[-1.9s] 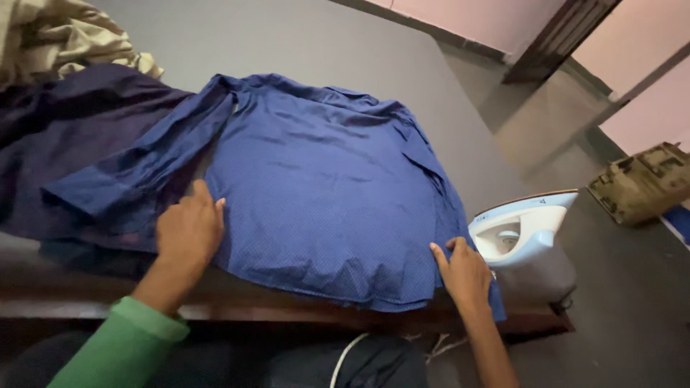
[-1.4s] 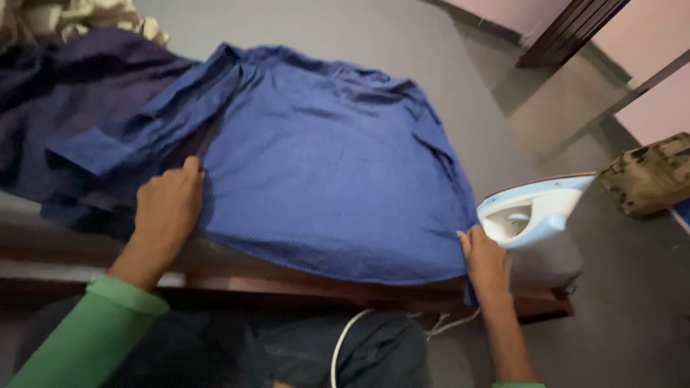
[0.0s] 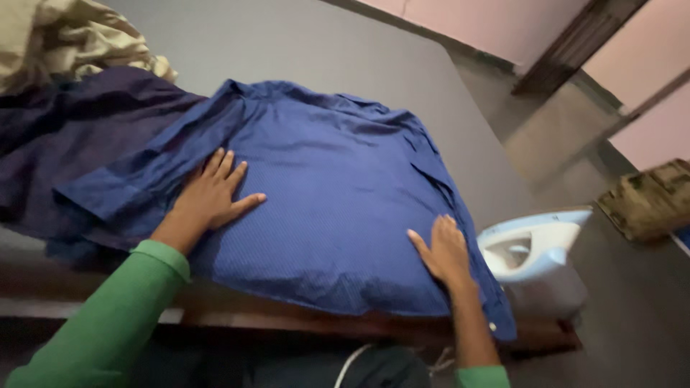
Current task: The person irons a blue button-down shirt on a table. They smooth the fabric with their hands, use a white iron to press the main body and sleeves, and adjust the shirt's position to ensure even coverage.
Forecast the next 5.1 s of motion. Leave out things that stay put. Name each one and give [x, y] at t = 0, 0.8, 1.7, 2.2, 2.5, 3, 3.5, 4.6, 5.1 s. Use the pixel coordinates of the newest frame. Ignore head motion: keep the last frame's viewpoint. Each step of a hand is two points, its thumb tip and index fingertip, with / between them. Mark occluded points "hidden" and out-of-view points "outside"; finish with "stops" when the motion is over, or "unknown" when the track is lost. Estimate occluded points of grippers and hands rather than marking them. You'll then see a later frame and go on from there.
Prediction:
blue button-down shirt: [332, 199] [306, 187] stops
white and light blue iron: [530, 246] [530, 246] [549, 217] [361, 235] [344, 236] [326, 242] [255, 234] [267, 211] [264, 163]
left hand: [262, 201]/[245, 162] [288, 231]/[283, 194] [289, 231]/[283, 194] [274, 216]/[276, 194] [273, 214]/[276, 197] [192, 206]/[208, 189] [188, 199]/[203, 182] [197, 206]/[207, 178] [208, 213]/[215, 193]
right hand: [411, 235]/[442, 217] [547, 270]/[572, 283] [547, 233]/[561, 227] [351, 241]/[358, 216] [334, 243]/[344, 222] [315, 252]/[326, 223] [239, 243]/[257, 212] [247, 186]/[269, 166] [247, 132]/[272, 121]

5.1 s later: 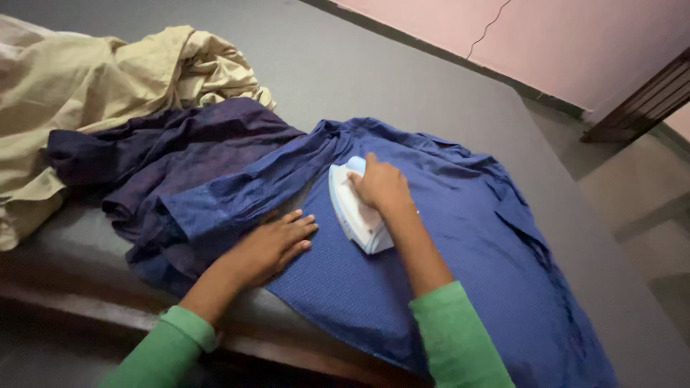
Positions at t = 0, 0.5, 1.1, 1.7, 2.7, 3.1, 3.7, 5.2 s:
white and light blue iron: [358, 203] [359, 207] [390, 293] [406, 292] [374, 205] [400, 252] [395, 273] [369, 212]
left hand: [307, 248]/[314, 228] [301, 242]/[308, 207] [299, 241]/[306, 229] [336, 253]/[334, 223] [351, 274]/[335, 220] [351, 293]/[328, 219] [349, 299]/[327, 220] [351, 282]/[336, 213]
right hand: [349, 173]/[371, 164] [348, 181]/[361, 165] [380, 280]/[376, 248] [392, 266]/[406, 236] [361, 176]/[381, 163] [389, 237]/[390, 212] [379, 257]/[390, 228] [380, 176]/[392, 174]

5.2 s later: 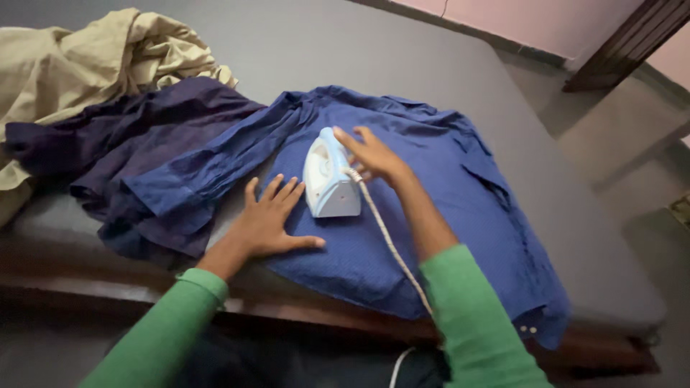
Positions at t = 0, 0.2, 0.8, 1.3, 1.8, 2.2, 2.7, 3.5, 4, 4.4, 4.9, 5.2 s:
white and light blue iron: [331, 176] [331, 176] [326, 185] [332, 161] [342, 146] [335, 171] [338, 222] [377, 218] [364, 242] [377, 251] [429, 251] [467, 256]
left hand: [318, 244]/[297, 180] [323, 178]/[314, 167] [326, 179]/[332, 164] [358, 143]/[337, 135] [365, 126]/[340, 120] [363, 155]/[335, 147] [366, 210]/[344, 193] [410, 209]/[387, 194] [396, 234]/[377, 214] [411, 245]/[391, 222] [466, 247]/[440, 227] [506, 252]/[478, 230]
right hand: [340, 140]/[354, 138] [389, 191]/[395, 166] [446, 215]/[461, 191] [449, 212]/[464, 192] [448, 212]/[464, 192] [447, 212]/[461, 190] [449, 211]/[463, 188] [449, 215]/[464, 190] [487, 265]/[498, 233] [516, 269]/[508, 247] [539, 269]/[530, 252] [539, 266]/[534, 252]

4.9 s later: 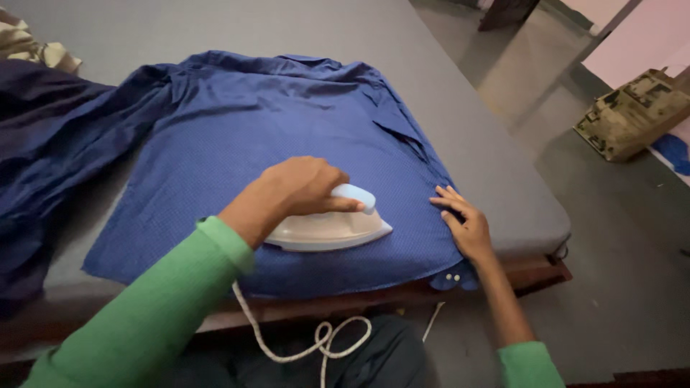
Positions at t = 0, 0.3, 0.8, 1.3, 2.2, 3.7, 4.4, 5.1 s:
white and light blue iron: [329, 221] [371, 216] [393, 213] [359, 213] [379, 156] [279, 146] [336, 165] [347, 156]
left hand: [360, 210]/[338, 192] [403, 206]/[379, 188] [424, 201]/[398, 185] [397, 193]/[362, 208] [404, 122]/[383, 135] [235, 185]/[217, 156] [231, 183]/[217, 151] [240, 184]/[226, 152]
right hand: [443, 214]/[434, 199] [444, 210]/[438, 198] [446, 205]/[439, 198] [444, 204]/[437, 200] [438, 187]/[436, 177] [272, 128]/[264, 96] [331, 150]/[332, 118] [340, 136]/[344, 110]

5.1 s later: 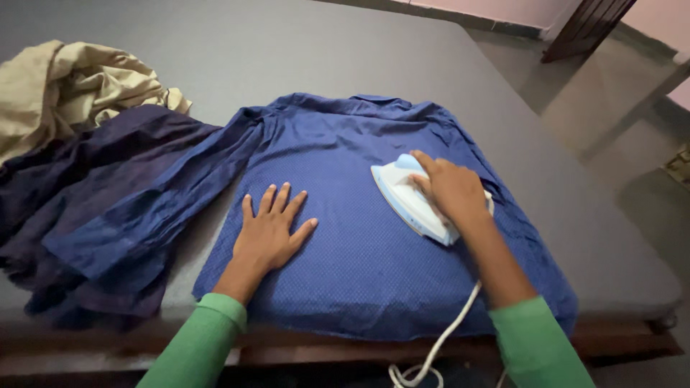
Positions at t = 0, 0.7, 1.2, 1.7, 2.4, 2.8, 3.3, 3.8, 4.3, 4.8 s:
white and light blue iron: [417, 198] [424, 233] [438, 226] [450, 182] [492, 228] [486, 198] [470, 192] [426, 254] [406, 244] [365, 209]
left hand: [312, 223]/[300, 191] [314, 224]/[302, 190] [314, 223]/[302, 191] [311, 223]/[299, 190] [308, 224]/[296, 191] [310, 223]/[296, 191] [310, 223]/[297, 191] [310, 223]/[297, 191] [311, 223]/[297, 192] [307, 219]/[285, 188]
right hand: [411, 179]/[415, 152] [421, 217]/[426, 189] [435, 205]/[445, 181] [445, 160]/[458, 144] [490, 204]/[504, 183] [483, 172]/[499, 161] [463, 170]/[484, 160] [422, 250]/[426, 228] [392, 236]/[403, 212] [346, 193]/[377, 182]

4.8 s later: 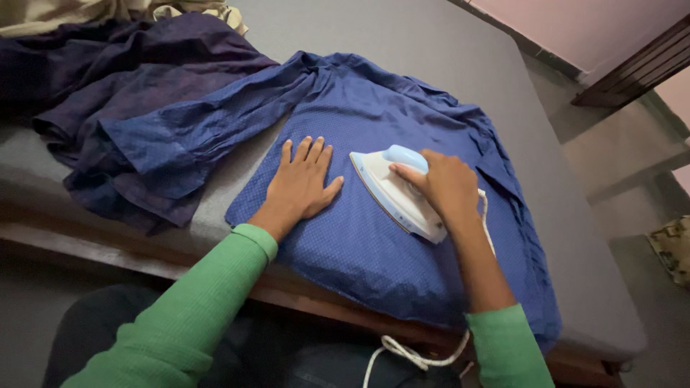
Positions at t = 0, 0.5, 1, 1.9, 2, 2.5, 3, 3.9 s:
blue button-down shirt: [386, 181] [386, 181] [386, 181] [386, 181] [386, 181] [386, 181] [402, 190] [385, 192]
white and light blue iron: [399, 190] [472, 221] [511, 259] [630, 299] [623, 301] [629, 301] [634, 320] [634, 320]
left hand: [340, 181]/[327, 144] [340, 181]/[328, 144] [335, 179]/[324, 142] [309, 182]/[318, 162] [326, 180]/[327, 146] [332, 173]/[323, 139] [310, 144]/[302, 133] [281, 144]/[262, 151]
right hand: [391, 169]/[419, 168] [469, 196]/[496, 200] [515, 235]/[540, 245] [621, 317]/[648, 328] [616, 320]/[643, 333] [626, 321]/[649, 331] [531, 281]/[535, 276] [515, 251]/[528, 258]

